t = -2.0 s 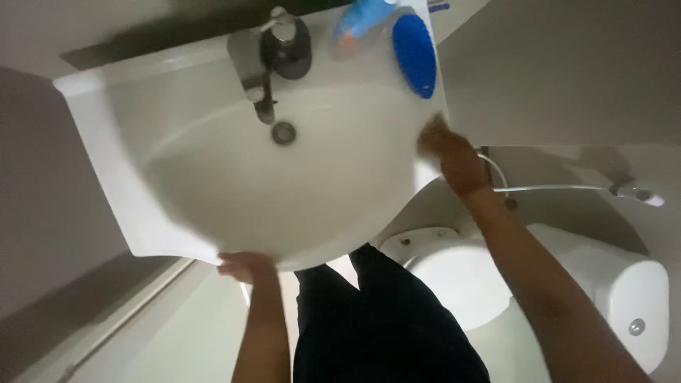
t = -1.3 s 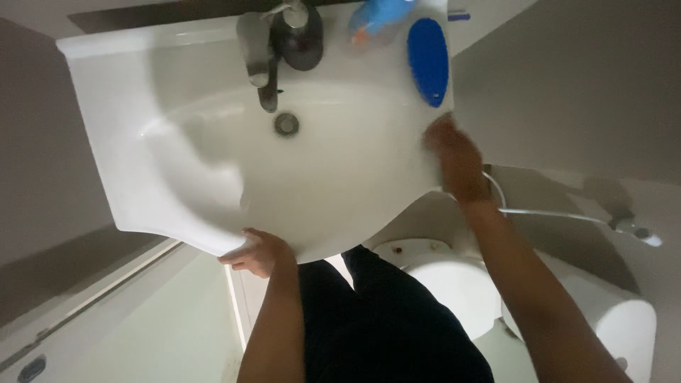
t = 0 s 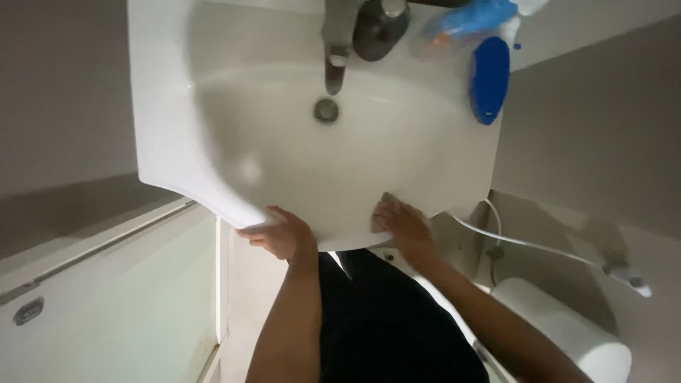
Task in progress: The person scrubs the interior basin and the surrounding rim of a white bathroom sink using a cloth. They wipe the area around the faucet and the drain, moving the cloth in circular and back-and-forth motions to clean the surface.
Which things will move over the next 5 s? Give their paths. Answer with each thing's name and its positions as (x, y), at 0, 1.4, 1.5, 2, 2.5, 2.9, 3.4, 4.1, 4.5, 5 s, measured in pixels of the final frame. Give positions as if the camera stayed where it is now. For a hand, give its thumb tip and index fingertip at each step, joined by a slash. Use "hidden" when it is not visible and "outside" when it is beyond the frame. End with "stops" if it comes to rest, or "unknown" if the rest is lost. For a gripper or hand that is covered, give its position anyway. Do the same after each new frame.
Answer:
small beige cleaning cloth: (383, 211) (404, 189) (429, 170) (417, 169) (441, 126) (340, 206) (370, 40) (405, 1) (383, 15) outside
dark pump soap dispenser: (380, 27) (380, 27) (380, 27) (380, 27) (380, 27) (380, 27) (380, 27) outside outside outside
left hand: (269, 209)/(236, 232) (269, 220)/(239, 242) (268, 221)/(239, 243) (269, 220)/(239, 240) (271, 219)/(240, 239) (276, 224)/(250, 246) (270, 181)/(247, 189) outside outside outside
right hand: (394, 224)/(394, 208) (379, 194)/(381, 202) (400, 177)/(403, 181) (390, 170)/(390, 169) (410, 129)/(419, 117) (343, 208)/(339, 201) (361, 55)/(344, 12) outside (346, 16)/outside (355, 6)/outside

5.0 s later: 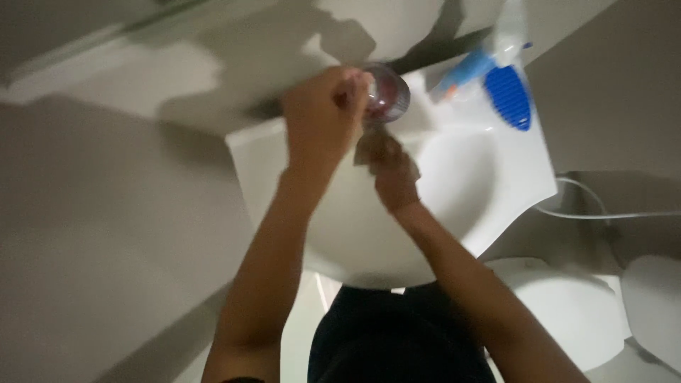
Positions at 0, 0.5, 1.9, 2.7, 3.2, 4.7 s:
small beige cleaning cloth: (379, 151) (373, 156) (382, 159) (385, 134) (446, 191) (417, 225)
dark pump soap dispenser: (381, 96) (245, 184) (271, 201) stops
metal faucet lever: (393, 162) (393, 162) (393, 162) (399, 118) (427, 144) (418, 152)
left hand: (365, 77)/(356, 90) (227, 182)/(227, 202) (305, 181)/(323, 182) (350, 153)/(392, 153) (358, 165)/(393, 162) (411, 177)/(408, 157)
right hand: (380, 159)/(366, 144) (386, 176)/(356, 161) (381, 170)/(369, 160) (393, 148)/(379, 131) (437, 188)/(439, 173) (429, 213)/(423, 202)

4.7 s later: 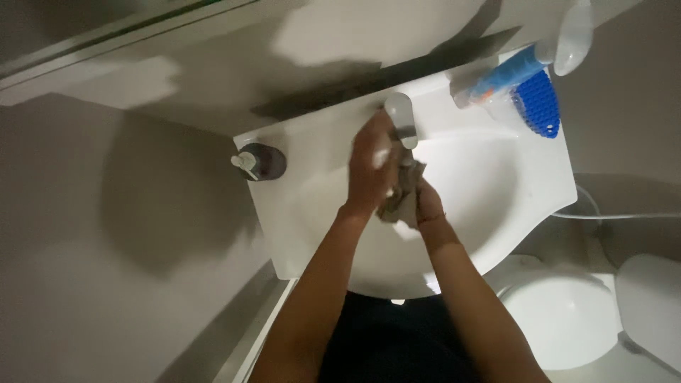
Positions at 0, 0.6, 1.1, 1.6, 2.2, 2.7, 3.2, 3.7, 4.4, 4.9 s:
small beige cleaning cloth: (402, 194) (332, 173) (339, 199) (360, 196) (316, 258) (377, 302) (446, 309) (415, 300) (546, 251) (378, 291)
metal faucet lever: (401, 117) (416, 162) stops
left hand: (396, 143)/(392, 123) (316, 231)/(314, 222) (337, 291)/(306, 298) (301, 305)/(311, 305) (291, 315)/(305, 319) (295, 317)/(308, 322) (335, 295)/(315, 316) (300, 303)/(314, 319) (328, 297)/(313, 315) (335, 300)/(312, 317)
right hand: (413, 181)/(407, 171) (328, 181)/(319, 171) (345, 208)/(343, 211) (358, 211)/(349, 203) (315, 280)/(302, 269) (359, 308)/(351, 304) (443, 320)/(430, 305) (407, 312)/(403, 305) (515, 254)/(509, 256) (378, 293)/(385, 294)

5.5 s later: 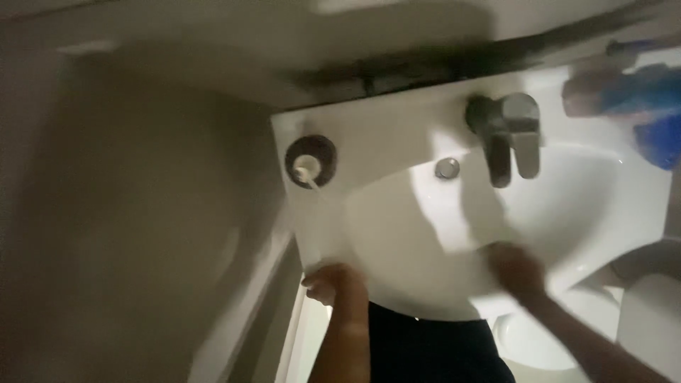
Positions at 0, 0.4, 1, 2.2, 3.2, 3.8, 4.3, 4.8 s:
small beige cleaning cloth: (500, 257) (364, 226) (481, 240) (373, 236) (434, 236) (446, 250) (431, 249) (527, 216)
left hand: (316, 265)/(313, 280) (312, 275)/(317, 284) (333, 274)/(316, 287) (312, 286)/(312, 297) (333, 241)/(302, 249) (318, 223)/(317, 227) (337, 216)/(328, 217) (328, 220)/(318, 225)
right hand: (494, 252)/(494, 249) (355, 220)/(363, 225) (462, 241)/(443, 236) (380, 242)/(374, 230) (421, 251)/(414, 236) (439, 268)/(429, 252) (433, 252)/(421, 248) (509, 227)/(503, 219)

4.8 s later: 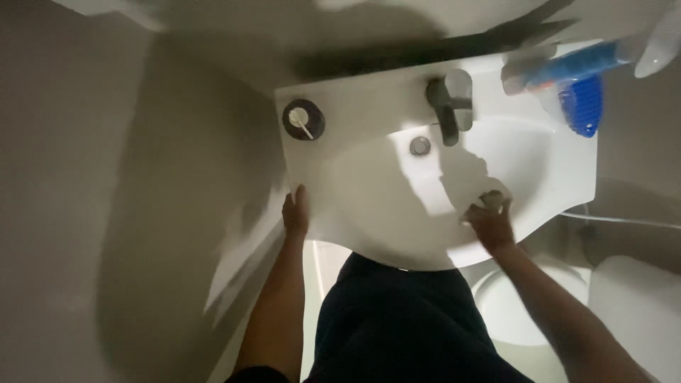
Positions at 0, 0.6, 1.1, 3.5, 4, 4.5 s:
small beige cleaning cloth: (488, 204) (384, 233) (398, 241) (550, 179) (549, 183) (432, 151)
left hand: (304, 185)/(295, 194) (312, 196)/(305, 205) (313, 199)/(302, 208) (301, 225)/(287, 228) (324, 239)/(300, 248) (325, 244)/(307, 255)
right hand: (472, 213)/(467, 206) (390, 242)/(379, 235) (405, 251)/(400, 244) (542, 184)/(530, 187) (535, 187)/(540, 173) (422, 163)/(413, 152)

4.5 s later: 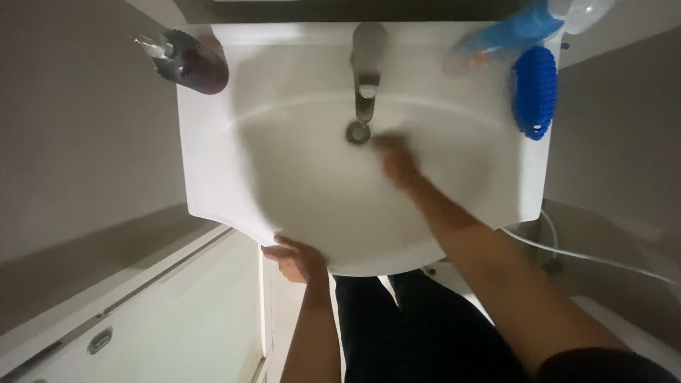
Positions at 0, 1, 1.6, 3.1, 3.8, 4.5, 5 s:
small beige cleaning cloth: (392, 143) (277, 185) (413, 176) (187, 157) (443, 204) (537, 168) (529, 227)
left hand: (274, 236)/(264, 247) (270, 246)/(259, 254) (273, 246)/(264, 254) (266, 254)/(257, 254) (258, 238)/(252, 238) (263, 239)/(255, 242) (246, 290)/(238, 283)
right hand: (382, 155)/(374, 145) (275, 180)/(274, 168) (402, 192)/(400, 180) (182, 183)/(182, 179) (436, 219)/(424, 217) (530, 185)/(524, 171) (538, 254)/(520, 238)

